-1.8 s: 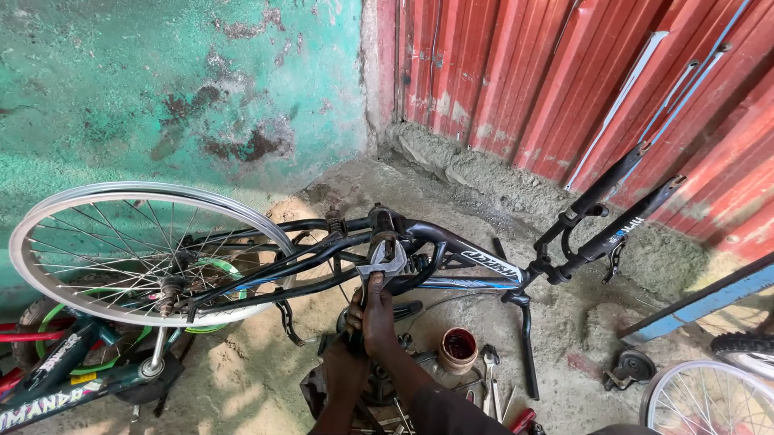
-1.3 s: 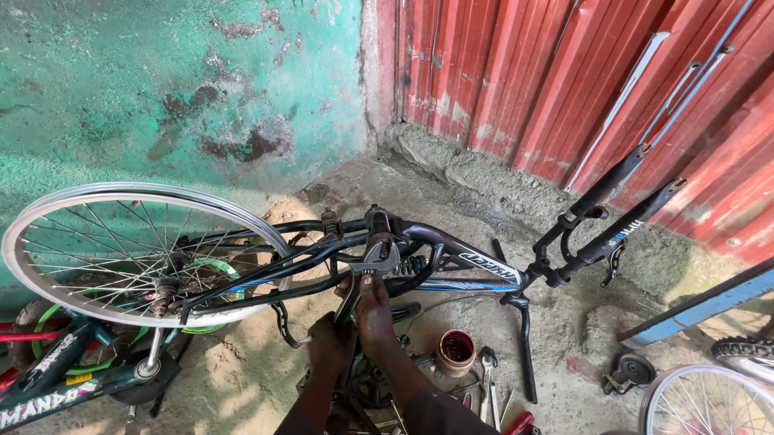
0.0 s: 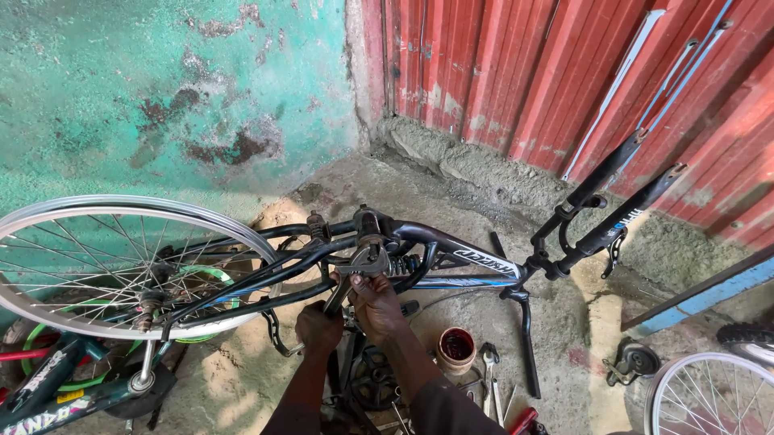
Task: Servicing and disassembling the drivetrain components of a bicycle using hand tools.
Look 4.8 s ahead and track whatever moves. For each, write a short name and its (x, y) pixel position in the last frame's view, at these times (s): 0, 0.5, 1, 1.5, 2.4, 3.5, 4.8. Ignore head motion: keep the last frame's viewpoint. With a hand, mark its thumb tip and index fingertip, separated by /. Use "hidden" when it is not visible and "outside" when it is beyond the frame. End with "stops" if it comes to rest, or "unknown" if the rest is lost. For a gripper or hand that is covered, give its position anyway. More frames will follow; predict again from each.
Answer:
right hand: (354, 273)/(354, 262) (352, 269)/(350, 260) (353, 270)/(350, 260) (351, 271)/(353, 269) (358, 274)/(355, 268) (356, 277)/(359, 274) (342, 284)/(339, 275)

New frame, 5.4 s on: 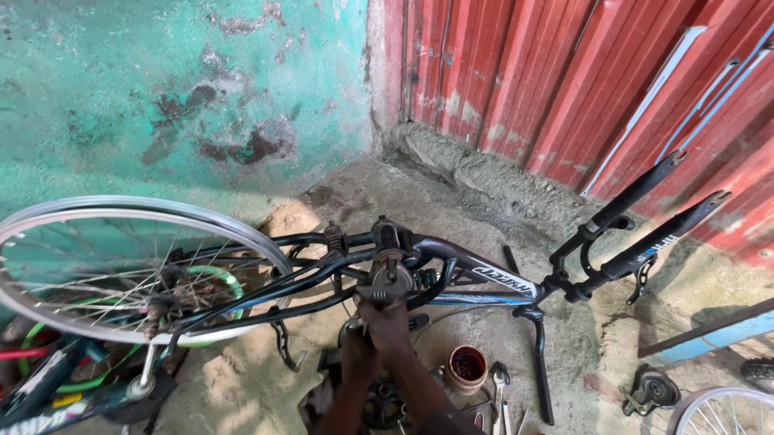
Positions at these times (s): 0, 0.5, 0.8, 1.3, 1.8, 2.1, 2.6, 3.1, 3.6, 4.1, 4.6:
large adjustable wrench: (375, 308) (395, 315) (447, 294) (462, 303) (525, 171) (505, 171) (497, 167) (497, 170) (498, 188) (497, 198) (499, 203)
left hand: (374, 334)/(367, 338) (409, 333)/(400, 343) (457, 291)/(446, 308) (427, 248)/(430, 263) (379, 262)/(370, 277) (379, 281)/(367, 223) (385, 274)/(382, 244) (382, 272)/(379, 246) (378, 272)/(374, 248) (383, 284)/(378, 240) (361, 286)/(342, 216)
right hand: (360, 300)/(361, 307) (388, 307)/(382, 302) (436, 294)/(449, 256) (480, 331)/(462, 332) (507, 150)/(500, 180) (479, 160)/(479, 191) (472, 159)/(476, 184) (480, 163)/(470, 188) (574, 145)/(522, 162) (558, 150)/(507, 174) (545, 145)/(526, 177)

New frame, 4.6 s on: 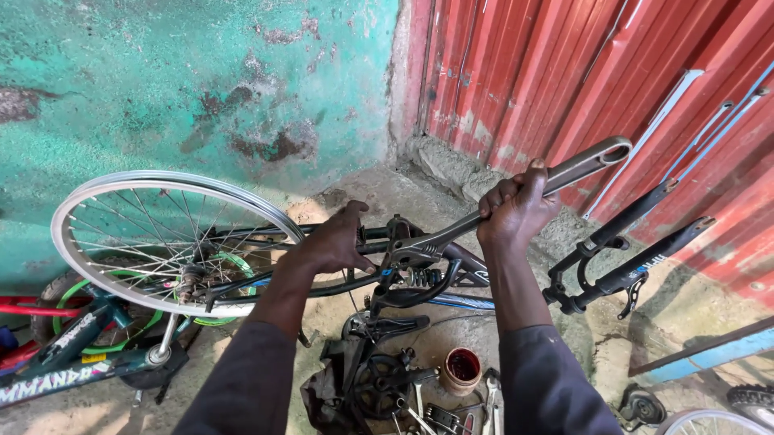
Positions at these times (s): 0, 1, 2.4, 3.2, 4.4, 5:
large adjustable wrench: (502, 205) (468, 185) (500, 189) (509, 192) (481, 175) (495, 192)
left hand: (375, 271)/(362, 210) (389, 266)/(378, 224) (438, 258)/(416, 209) (442, 256)/(412, 238) (445, 246)/(417, 241) (420, 267)/(395, 238)
right hand: (543, 160)/(526, 186) (482, 144)/(469, 169) (526, 148)/(505, 173) (530, 151)/(514, 179) (557, 114)/(498, 128) (577, 125)/(542, 148)

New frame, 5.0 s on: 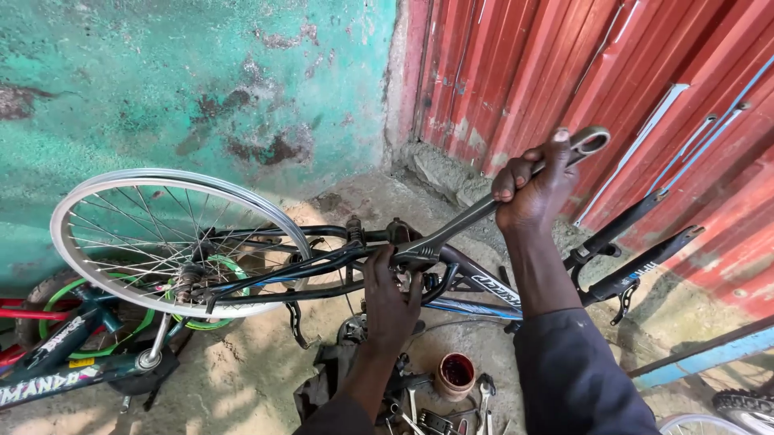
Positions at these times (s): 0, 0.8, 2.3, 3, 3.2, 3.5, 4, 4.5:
large adjustable wrench: (493, 201) (505, 202) (492, 253) (393, 414) (393, 399) (406, 412) stops
flat dull metal spanner: hidden hidden hidden hidden hidden hidden (392, 399) (396, 430)
left hand: (417, 274)/(394, 245) (383, 266)/(391, 262) (380, 271)/(390, 272) (343, 401)/(324, 418) (348, 371)/(334, 384) (392, 417)/(391, 433) (408, 400)/(401, 417) outside
right hand: (573, 137)/(539, 159) (599, 140)/(569, 159) (580, 199)/(551, 210) (429, 404)/outside outside outside (407, 430)/(396, 433) (472, 431)/(490, 430)

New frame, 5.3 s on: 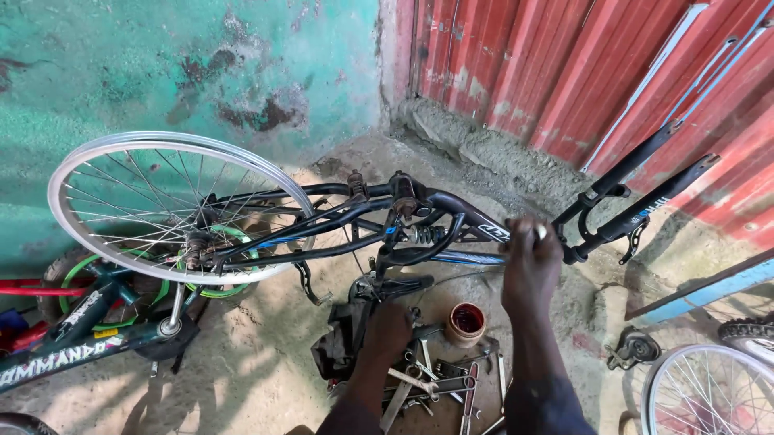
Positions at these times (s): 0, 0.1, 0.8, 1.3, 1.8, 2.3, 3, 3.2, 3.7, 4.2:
silver combination spanner: (532, 234) (491, 212) (449, 184) (443, 189) (426, 192) (441, 184) (433, 183) (434, 180) (433, 181) (448, 157)
left hand: (408, 323)/(402, 322) (396, 252)/(405, 246) (396, 214)/(393, 169) (399, 218)/(396, 175) (405, 217)/(395, 180) (409, 210)/(396, 180) (401, 213)/(396, 177) (411, 221)/(395, 182) (437, 185)/(423, 197) (432, 180)/(431, 164)
right hand: (529, 221)/(514, 230) (567, 170)/(523, 196) (535, 124)/(496, 158) (505, 122)/(486, 159) (450, 134)/(455, 165) (495, 121)/(488, 153) (469, 115)/(461, 152) (468, 115)/(462, 153) (465, 120)/(458, 158) (482, 99)/(458, 124)

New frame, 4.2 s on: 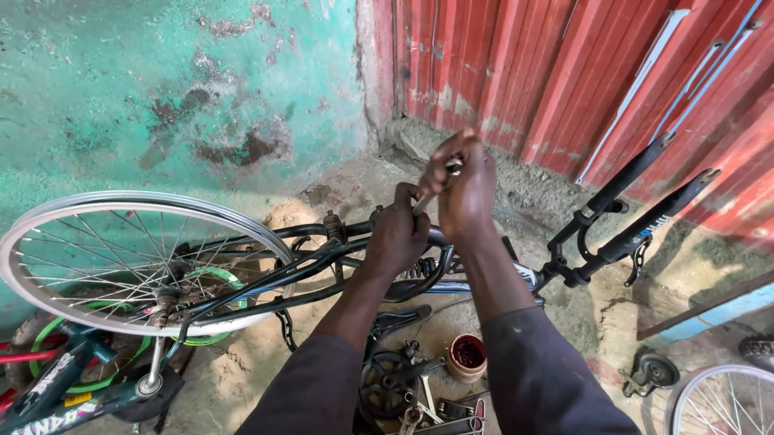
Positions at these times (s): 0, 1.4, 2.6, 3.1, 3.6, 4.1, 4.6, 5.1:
silver combination spanner: (433, 191) (405, 203) (426, 214) (418, 209) (420, 217) (422, 225) (412, 220) (433, 228)
left hand: (418, 216)/(416, 198) (450, 223)/(431, 208) (420, 261)/(394, 206) (409, 233)/(400, 207) (407, 245)/(391, 194) (412, 253)/(390, 202) (403, 244)/(387, 204) (412, 254)/(389, 205)
right hand: (461, 133)/(437, 160) (385, 156)/(378, 173) (472, 138)/(459, 173) (465, 133)/(441, 164) (448, 169)/(439, 181) (499, 152)/(471, 184) (479, 156)/(462, 185) (519, 182)/(489, 207)

